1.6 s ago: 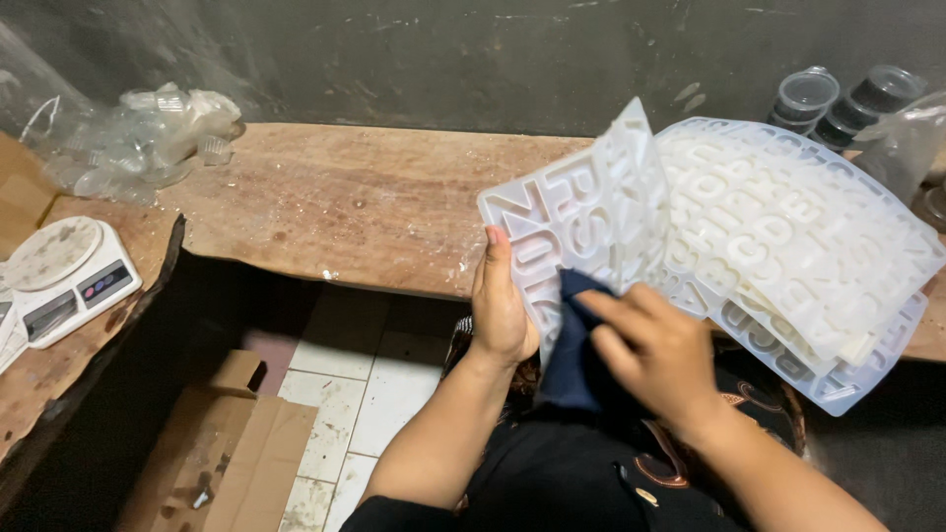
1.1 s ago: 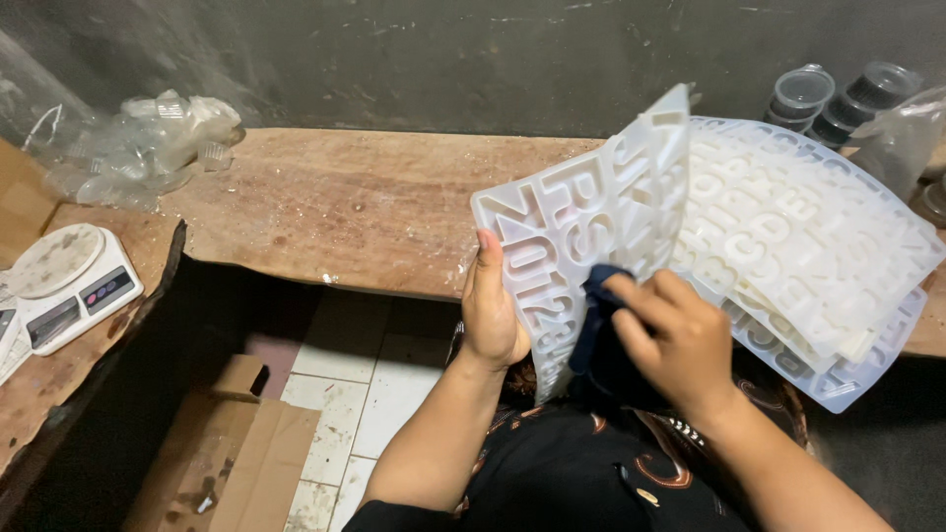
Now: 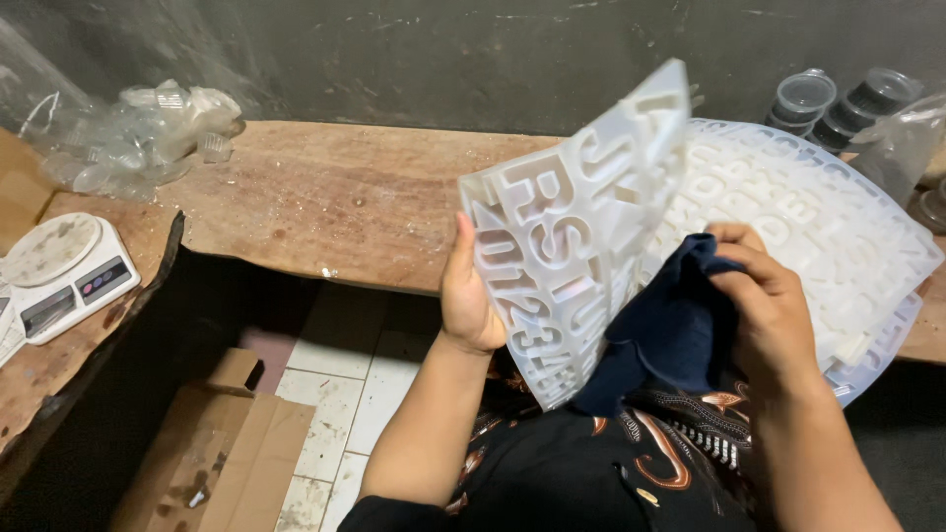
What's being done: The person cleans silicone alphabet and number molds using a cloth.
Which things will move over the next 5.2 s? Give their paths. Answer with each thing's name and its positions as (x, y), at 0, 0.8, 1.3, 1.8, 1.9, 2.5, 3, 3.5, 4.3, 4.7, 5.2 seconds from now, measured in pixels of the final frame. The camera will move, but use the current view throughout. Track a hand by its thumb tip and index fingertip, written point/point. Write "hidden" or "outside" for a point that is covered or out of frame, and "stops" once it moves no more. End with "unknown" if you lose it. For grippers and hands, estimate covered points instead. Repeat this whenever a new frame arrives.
translucent silicone alphabet and number mold: (588, 236) (628, 251) (614, 273) (600, 266) (599, 266) (608, 273) (608, 268) (608, 267) (596, 246) (583, 253) (574, 259)
navy blue cloth: (673, 322) (697, 310) (732, 296) (666, 333) (664, 332) (669, 332) (664, 344) (654, 347) (609, 326) (645, 319) (630, 327)
left hand: (461, 214)/(531, 192) (557, 303)/(555, 249) (535, 296)/(526, 233) (543, 307)/(546, 248) (543, 308)/(546, 247) (546, 307)/(550, 245) (547, 308)/(550, 244) (540, 304)/(540, 244) (532, 292)/(489, 213) (537, 303)/(501, 218) (552, 313)/(518, 215)
right hand: (707, 278)/(694, 268) (739, 234)/(747, 204) (794, 226)/(794, 231) (673, 277)/(648, 248) (674, 274)/(650, 243) (679, 296)/(669, 264) (671, 303)/(654, 280) (664, 309)/(647, 286) (613, 301)/(590, 278) (650, 247)/(645, 229) (628, 262)/(613, 245)

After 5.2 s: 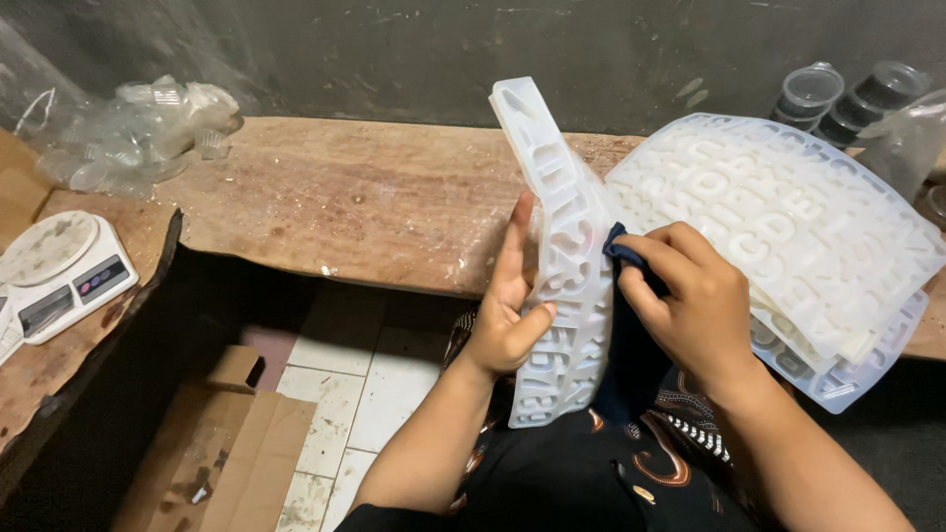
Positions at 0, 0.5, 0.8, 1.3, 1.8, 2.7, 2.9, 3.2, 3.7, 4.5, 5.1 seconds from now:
translucent silicone alphabet and number mold: (576, 259) (586, 258) (588, 259) (591, 259) (597, 265) (599, 264) (596, 258) (603, 257) (584, 286) (587, 265) (595, 265)
navy blue cloth: (633, 328) (635, 333) (637, 334) (636, 348) (642, 354) (639, 342) (637, 337) (643, 339) (640, 336) (619, 340) (612, 352)
left hand: (554, 313)/(519, 214) (559, 318)/(536, 215) (562, 313)/(544, 207) (560, 313)/(534, 208) (559, 324)/(526, 210) (563, 322)/(538, 220) (562, 317)/(550, 212) (570, 304)/(562, 208) (577, 288)/(556, 215) (561, 278)/(574, 237) (564, 282)/(574, 239)
right hand: (631, 262)/(616, 244) (634, 266)/(625, 248) (634, 272)/(618, 253) (625, 294)/(612, 279) (631, 320)/(621, 309) (655, 282)/(644, 261) (649, 277)/(637, 254) (641, 275)/(624, 252) (621, 261)/(618, 240) (595, 293)/(584, 278) (589, 306)/(573, 290)

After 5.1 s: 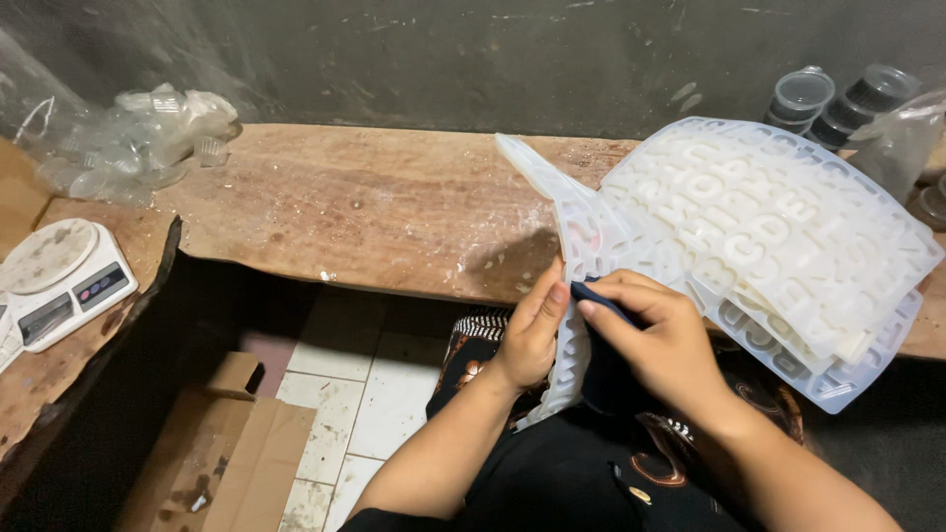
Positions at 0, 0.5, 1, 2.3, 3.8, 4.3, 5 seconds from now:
translucent silicone alphabet and number mold: (591, 266) (591, 250) (608, 289) (594, 273) (598, 274) (597, 279) (584, 286)
navy blue cloth: (609, 352) (613, 361) (704, 304) (596, 333) (594, 318) (597, 340) (657, 338)
left hand: (561, 283)/(571, 241) (575, 300)/(561, 239) (545, 296)/(558, 223) (549, 294)/(516, 216) (563, 341)/(525, 228) (565, 342)/(525, 223) (502, 300)/(480, 200)
right hand: (586, 306)/(570, 291) (626, 286)/(593, 267) (804, 228)/(797, 236) (582, 325)/(574, 305) (577, 329)/(564, 302) (591, 321)/(581, 309) (673, 259)/(669, 235)

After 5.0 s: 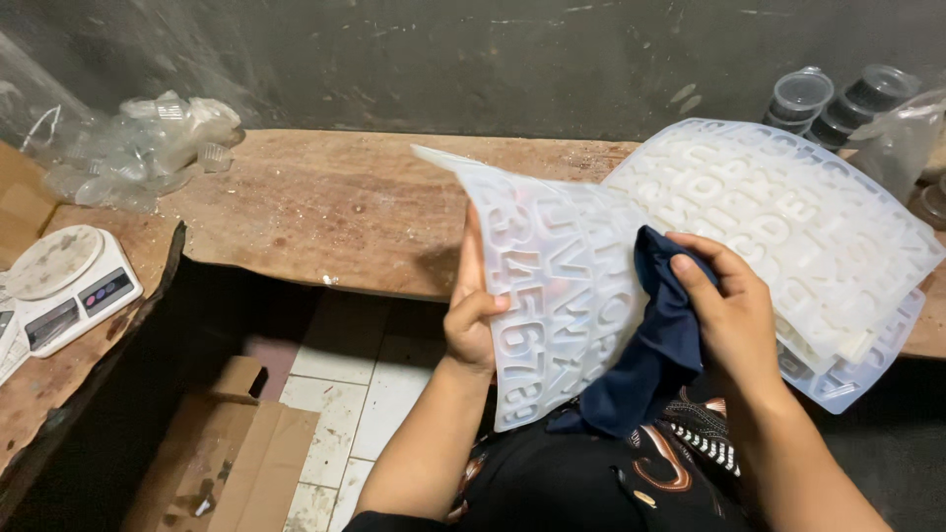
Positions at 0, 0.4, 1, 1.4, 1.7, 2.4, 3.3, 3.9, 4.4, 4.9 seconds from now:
translucent silicone alphabet and number mold: (584, 288) (588, 250) (602, 236) (614, 260) (598, 310) (575, 351) (560, 355) (572, 356) (564, 352) (563, 344)
navy blue cloth: (658, 340) (683, 309) (728, 249) (702, 280) (701, 310) (639, 280) (610, 285) (635, 294) (611, 314) (622, 310)
left hand: (502, 303)/(479, 204) (511, 303)/(511, 242) (558, 319)/(566, 359) (601, 237)/(615, 195) (598, 217)/(590, 237) (583, 238)/(584, 275) (586, 245)/(588, 275) (578, 246)/(567, 291) (568, 241)/(562, 286) (572, 250)/(576, 284)
right hand: (673, 261)/(668, 237) (690, 243)/(692, 214) (747, 192)/(706, 151) (706, 227)/(659, 197) (686, 237)/(653, 207) (637, 265)/(632, 243) (614, 295)/(595, 276) (636, 285)/(623, 273) (607, 325)/(593, 304) (618, 307)/(602, 298)

